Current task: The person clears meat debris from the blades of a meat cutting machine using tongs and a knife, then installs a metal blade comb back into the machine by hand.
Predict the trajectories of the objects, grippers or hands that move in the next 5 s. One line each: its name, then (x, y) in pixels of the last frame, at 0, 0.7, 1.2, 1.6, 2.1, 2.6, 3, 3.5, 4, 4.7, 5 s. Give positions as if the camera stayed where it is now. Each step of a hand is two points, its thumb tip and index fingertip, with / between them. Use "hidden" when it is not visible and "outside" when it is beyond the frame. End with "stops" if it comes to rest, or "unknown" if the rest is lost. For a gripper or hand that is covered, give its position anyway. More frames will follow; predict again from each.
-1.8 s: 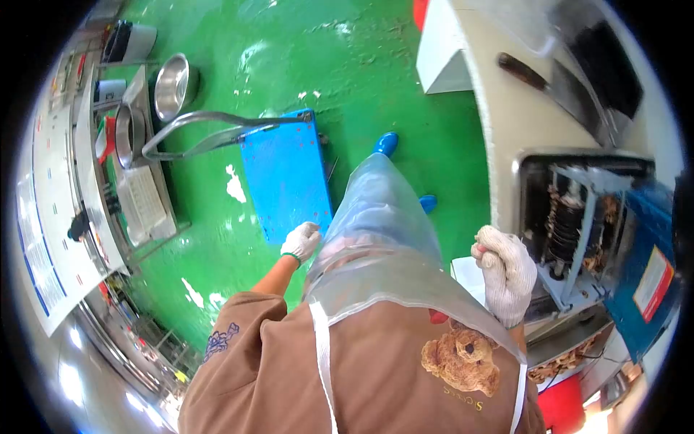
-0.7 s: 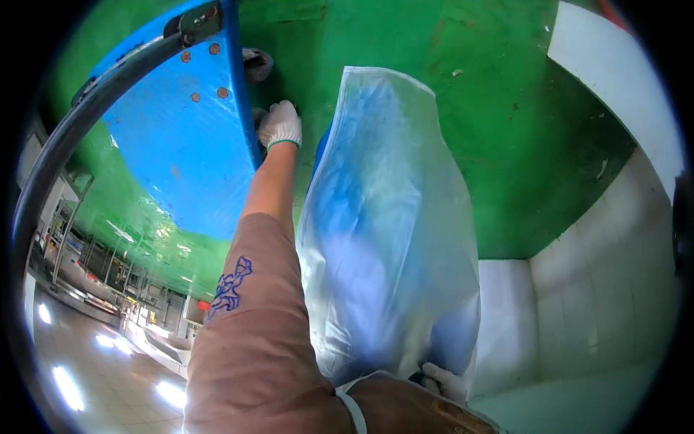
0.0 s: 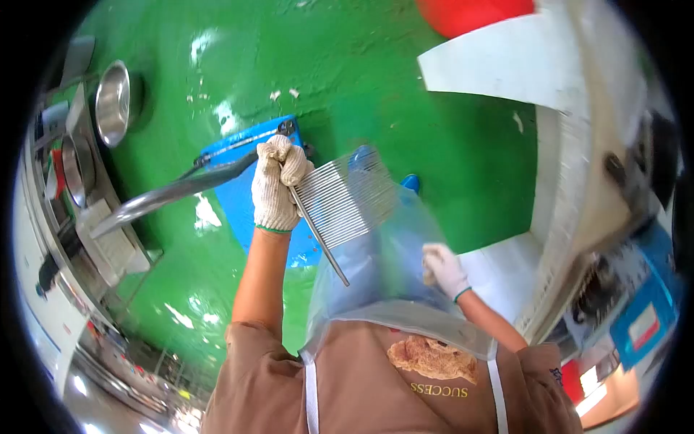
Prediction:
metal blade comb: (342, 200) (582, 411) (580, 403) (576, 392) (617, 364) (636, 322) (633, 311) (635, 305) (636, 304) (636, 303) (631, 300)
left hand: (259, 138)/(284, 155) (597, 416)/(591, 394) (586, 406)/(589, 395) (635, 348)/(635, 339) (663, 308)/(663, 304) (656, 308)/(654, 297) (657, 293)/(653, 283) (658, 282)/(658, 272) (658, 283)/(658, 273) (658, 279)/(658, 269) (649, 290)/(650, 283)
right hand: (428, 255)/(424, 248) (585, 412)/(590, 406) (574, 417)/(584, 419) (581, 398)/(585, 391) (619, 380)/(620, 370) (639, 316)/(639, 310) (639, 304)/(639, 296) (640, 297)/(640, 295) (639, 295)/(640, 295) (641, 293)/(640, 294) (632, 291)/(635, 292)

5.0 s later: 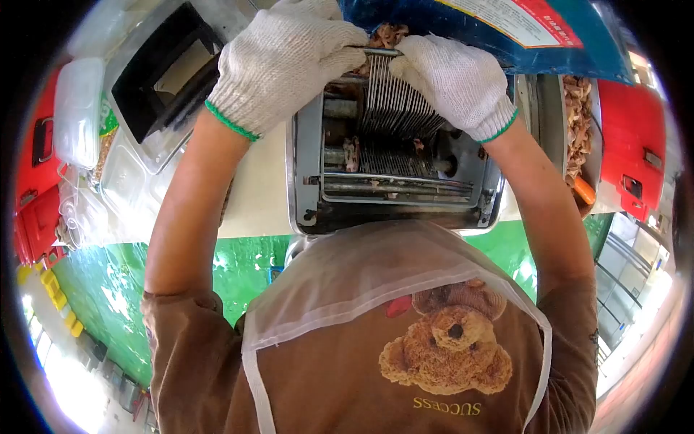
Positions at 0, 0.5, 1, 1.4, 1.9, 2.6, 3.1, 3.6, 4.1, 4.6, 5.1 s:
metal blade comb: (397, 95) (404, 99) (410, 92) (413, 89) (416, 89) (412, 86) (437, 84) (422, 86) (421, 87) stops
left hand: (357, 50)/(354, 35) (388, 58)/(377, 33) (385, 58)/(369, 34) (383, 82)/(382, 31) (394, 62)/(372, 39) (380, 88)/(387, 27) (405, 34)/(396, 15) (399, 72)/(388, 25) (395, 82)/(377, 28) stops
right hand: (397, 70)/(407, 52) (407, 64)/(406, 38) (428, 89)/(429, 43) (438, 95)/(440, 53) (447, 83)/(454, 62) (441, 91)/(448, 48) (473, 61)/(478, 64) (453, 77)/(461, 61) (461, 114)/(470, 54) (454, 113)/(465, 54) (463, 113)/(469, 60)

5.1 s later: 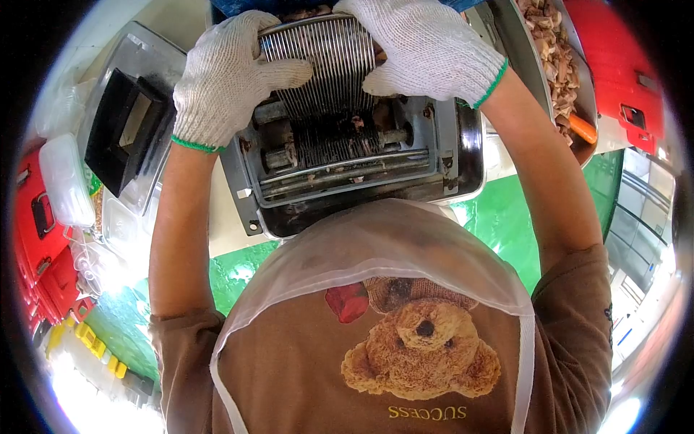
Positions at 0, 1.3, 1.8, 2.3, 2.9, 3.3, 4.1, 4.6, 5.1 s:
metal blade comb: (323, 67) (325, 69) (329, 86) (328, 87) (327, 95) (327, 95) (335, 100) (304, 105) (295, 116)
left hand: (304, 73)/(268, 27) (301, 85)/(274, 26) (299, 107)/(277, 48) (280, 74)/(286, 45) (281, 83)/(287, 60) (280, 86)/(273, 73) (282, 90)/(289, 73) (152, 113)/(161, 93) (256, 151)/(215, 115)
right hand: (380, 75)/(371, 15) (370, 70)/(361, 14) (371, 79)/(358, 33) (366, 57)/(361, 36) (368, 68)/(378, 51) (366, 69)/(378, 55) (385, 85)/(383, 60) (312, 97)/(322, 71) (275, 97)/(288, 80)

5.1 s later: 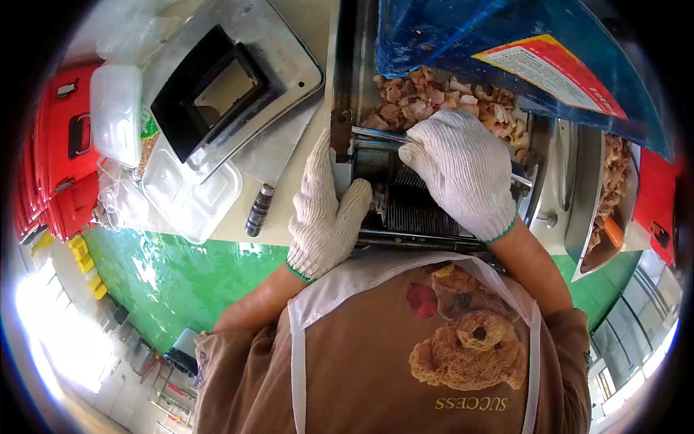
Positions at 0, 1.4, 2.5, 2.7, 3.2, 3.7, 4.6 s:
metal blade comb: (410, 174) (439, 182) (438, 176) (442, 181) (434, 175) (434, 175) (448, 166)
left hand: (360, 187)/(327, 132) (380, 185)/(397, 139) (457, 179)/(452, 131) (459, 173)/(479, 127) (311, 165)/(308, 123) (345, 192)/(328, 157) (467, 179)/(492, 144)
right hand: (403, 154)/(417, 141) (563, 162)/(555, 145) (532, 178)/(527, 158) (533, 175)/(528, 155) (549, 226)/(546, 208) (533, 240)/(530, 223) (529, 241)/(524, 224)

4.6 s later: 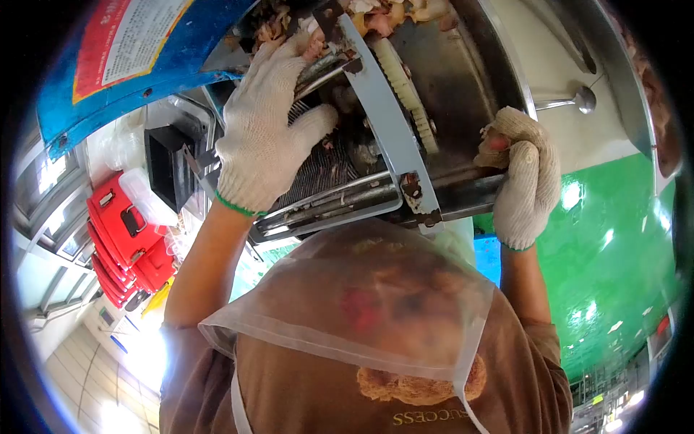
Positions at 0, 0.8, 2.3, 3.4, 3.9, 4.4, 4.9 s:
metal blade comb: (301, 112) (287, 133) (268, 136) (256, 143) (201, 152) (247, 122) (245, 117)
left hand: (323, 110)/(307, 53) (198, 185)/(176, 162) (219, 162)/(222, 130) (203, 156)/(211, 154) (153, 169)/(167, 158) (195, 123)/(195, 143) (196, 113)/(194, 134)
right hand: (521, 141)/(507, 116) (529, 127)/(514, 103) (277, 116)/(286, 83) (223, 143)/(269, 102) (143, 174)/(198, 118) (221, 89)/(250, 56) (217, 86)/(248, 58)

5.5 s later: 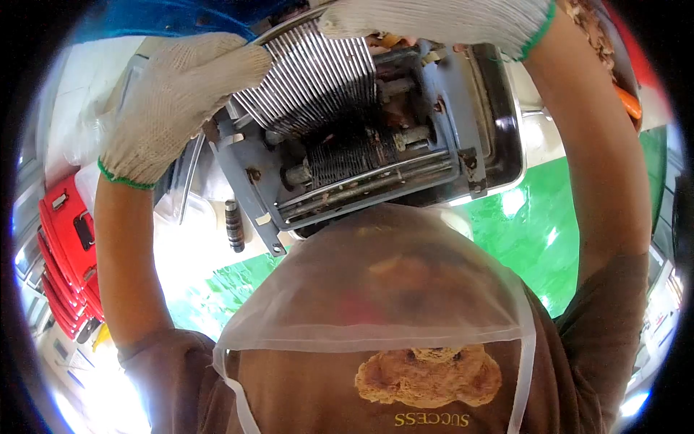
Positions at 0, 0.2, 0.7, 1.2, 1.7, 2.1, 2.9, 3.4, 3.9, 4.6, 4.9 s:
metal blade comb: (312, 78) (300, 74) (281, 81) (301, 76) (312, 74) (317, 73) (314, 77) (307, 76) (308, 69) (309, 84) (313, 85)
left hand: (253, 74)/(241, 80) (255, 62)/(231, 85) (244, 81)/(242, 85) (256, 71)/(249, 74) (248, 56)/(235, 72) (252, 58)/(247, 71) (267, 66)/(250, 81) (266, 60)/(251, 69) (263, 54)/(252, 45) (277, 53)/(259, 59) (272, 72)/(260, 63)
right hand: (343, 16)/(356, 19) (308, 10)/(336, 7) (302, 24)/(358, 25) (306, 17)/(351, 24) (328, 18)/(354, 16) (346, 18)/(361, 18) (341, 33)/(352, 22) (378, 64)/(372, 19) (368, 62)/(370, 9) (356, 67)/(359, 16) (358, 71)/(362, 20)

